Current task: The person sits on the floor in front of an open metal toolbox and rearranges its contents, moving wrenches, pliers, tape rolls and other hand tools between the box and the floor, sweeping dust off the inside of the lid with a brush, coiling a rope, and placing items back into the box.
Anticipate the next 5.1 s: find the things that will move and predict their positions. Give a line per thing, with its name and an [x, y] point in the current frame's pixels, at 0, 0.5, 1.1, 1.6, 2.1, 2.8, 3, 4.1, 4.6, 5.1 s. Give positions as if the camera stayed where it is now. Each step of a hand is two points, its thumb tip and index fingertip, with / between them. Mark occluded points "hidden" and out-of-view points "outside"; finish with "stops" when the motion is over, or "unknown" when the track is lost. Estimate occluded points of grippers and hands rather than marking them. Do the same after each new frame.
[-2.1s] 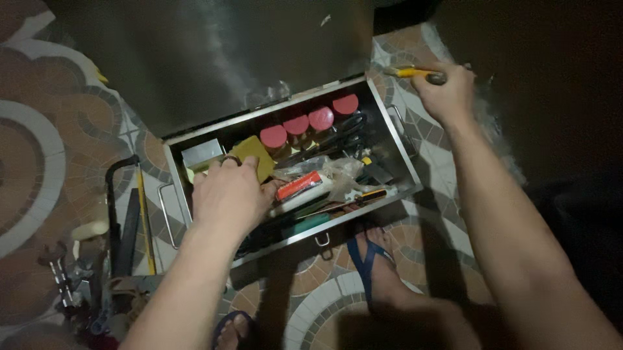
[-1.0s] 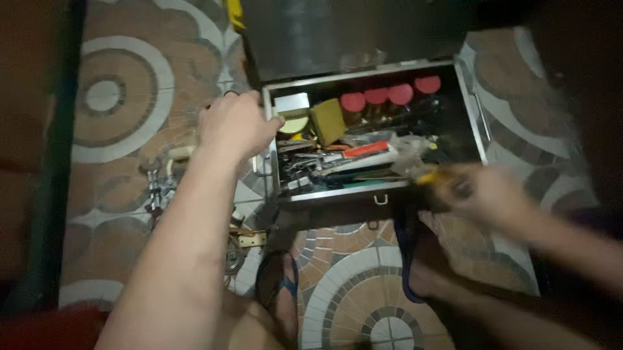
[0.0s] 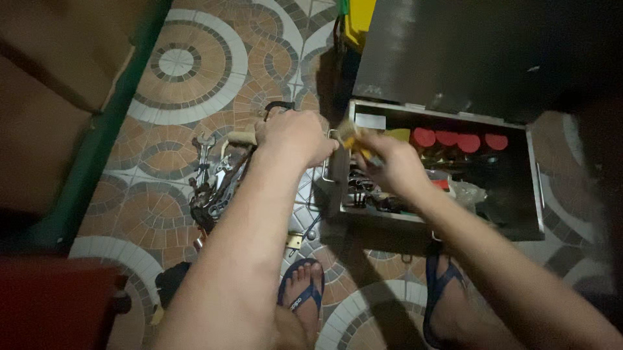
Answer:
yellow-handled paintbrush: [356, 146] [392, 109] [418, 106] [344, 126] [303, 190] [446, 182] [425, 200] [403, 202] stops
left hand: [336, 147]/[319, 130] [338, 146]/[307, 135] [336, 147]/[304, 139] [306, 137]/[276, 119] [292, 139]/[267, 130] [349, 149]/[321, 127] [389, 162]/[357, 146] [289, 186]/[264, 178] [274, 193]/[253, 186] [285, 210]/[268, 193]
right hand: [361, 159]/[356, 139] [388, 117]/[399, 105] [412, 112]/[418, 104] [349, 138]/[353, 127] [320, 189]/[322, 184] [467, 176]/[466, 183] [448, 190]/[444, 192] [326, 242]/[309, 239] [293, 254]/[303, 236] [299, 254]/[308, 250]

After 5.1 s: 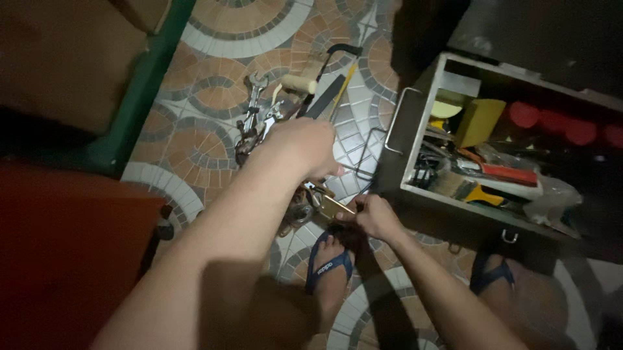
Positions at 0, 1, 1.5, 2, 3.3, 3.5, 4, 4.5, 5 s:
brass hinge: [337, 206] [584, 173] [609, 195] [595, 195] [593, 165] [586, 166] stops
left hand: [338, 177]/[320, 153] [619, 175]/[592, 159] outside outside outside outside [525, 139]/[526, 125] [396, 128]/[399, 113] [304, 131]/[298, 117]
right hand: [339, 220]/[349, 216] outside outside outside outside outside outside/[604, 140] [477, 153]/[447, 134] [367, 164]/[337, 145]

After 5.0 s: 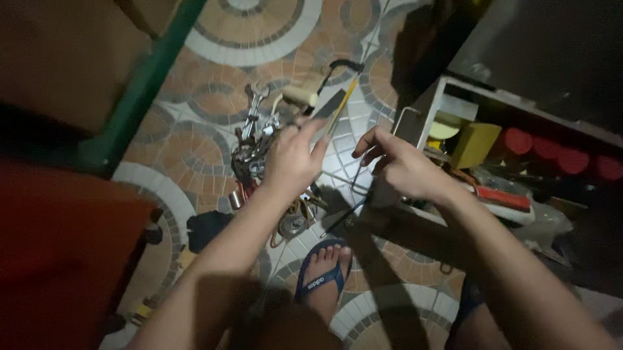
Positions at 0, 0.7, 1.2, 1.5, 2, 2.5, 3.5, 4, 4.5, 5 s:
thin blue metal tool: [346, 216] [354, 201] [343, 179] [385, 159] [507, 145] outside [541, 223] hidden hidden hidden
left hand: [328, 137]/[323, 123] [338, 224]/[337, 217] [340, 199]/[335, 198] [378, 179]/[374, 177] [495, 165]/[477, 165] [598, 191]/[579, 184] [560, 193]/[549, 187] [535, 162]/[528, 153] [404, 176]/[400, 168] [349, 203]/[345, 198]
right hand: [388, 172]/[360, 152] [372, 227]/[360, 219] [360, 213]/[349, 195] [384, 167]/[384, 169] [506, 157]/[505, 163] outside [599, 234]/[597, 236] [605, 223]/[592, 187] [458, 223]/[441, 205] [366, 230]/[362, 202]

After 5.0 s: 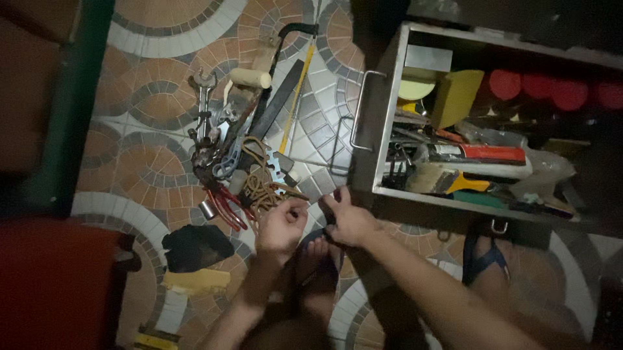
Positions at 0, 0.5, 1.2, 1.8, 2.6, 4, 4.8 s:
small round metal socket: [331, 214] [314, 216] [312, 215] [327, 203] [403, 148] hidden hidden
left hand: [306, 210]/[303, 204] [306, 211]/[307, 204] [303, 219]/[305, 205] [315, 205]/[321, 192] [351, 176]/[354, 168] [282, 183]/[286, 175] [258, 220]/[254, 217]
right hand: [334, 232]/[328, 200] [323, 222]/[315, 207] [317, 227]/[315, 207] [331, 218]/[329, 197] [407, 144]/[402, 156] [379, 192]/[364, 166] [325, 231]/[308, 228]

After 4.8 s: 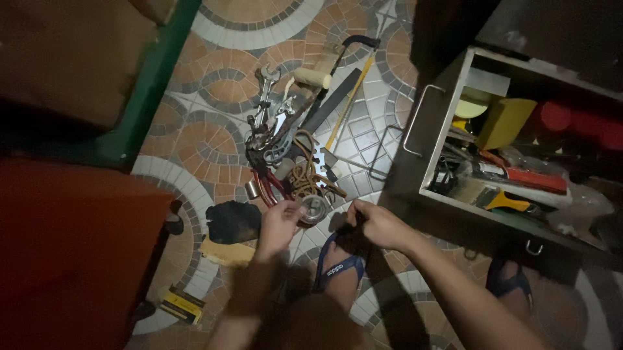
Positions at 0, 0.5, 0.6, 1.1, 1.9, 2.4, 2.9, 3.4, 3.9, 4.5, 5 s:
round silver metal disc: [312, 209] [340, 198] [353, 196] [523, 170] outside outside outside outside outside hidden hidden
left hand: [303, 210]/[298, 206] [324, 200]/[318, 198] [335, 196]/[328, 191] [487, 187]/[468, 172] outside outside/[611, 199] outside/[619, 202] outside/[610, 200] outside outside [592, 196]/[560, 173]
right hand: [370, 227]/[354, 222] [372, 206]/[371, 196] [380, 202]/[385, 196] [552, 180]/[540, 179] outside outside outside outside outside outside outside

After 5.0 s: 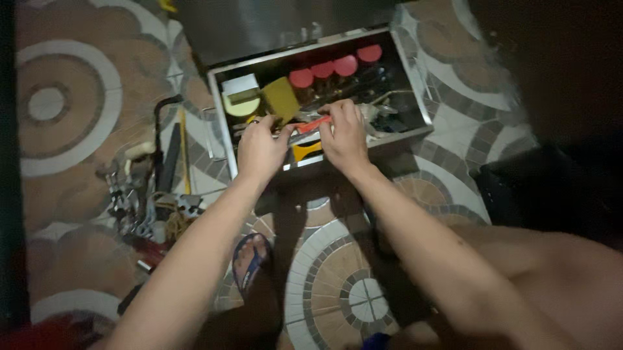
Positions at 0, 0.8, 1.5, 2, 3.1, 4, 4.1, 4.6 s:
tan rope: [176, 224] [176, 224] [176, 224] [176, 224] [180, 243] [165, 241] [158, 241] [124, 246]
left hand: [291, 127]/[277, 124] [178, 159]/[166, 147] [138, 192]/[129, 186] [110, 244]/[108, 245] [169, 267]/[167, 270] [145, 264]/[146, 253] [137, 267]/[138, 256] [94, 260]/[103, 256]
right hand: [326, 122]/[325, 111] [222, 148]/[217, 135] [159, 172]/[148, 164] [174, 200]/[149, 190] [194, 243]/[194, 227] [164, 230]/[163, 232] [153, 227]/[152, 229] [131, 254]/[123, 232]

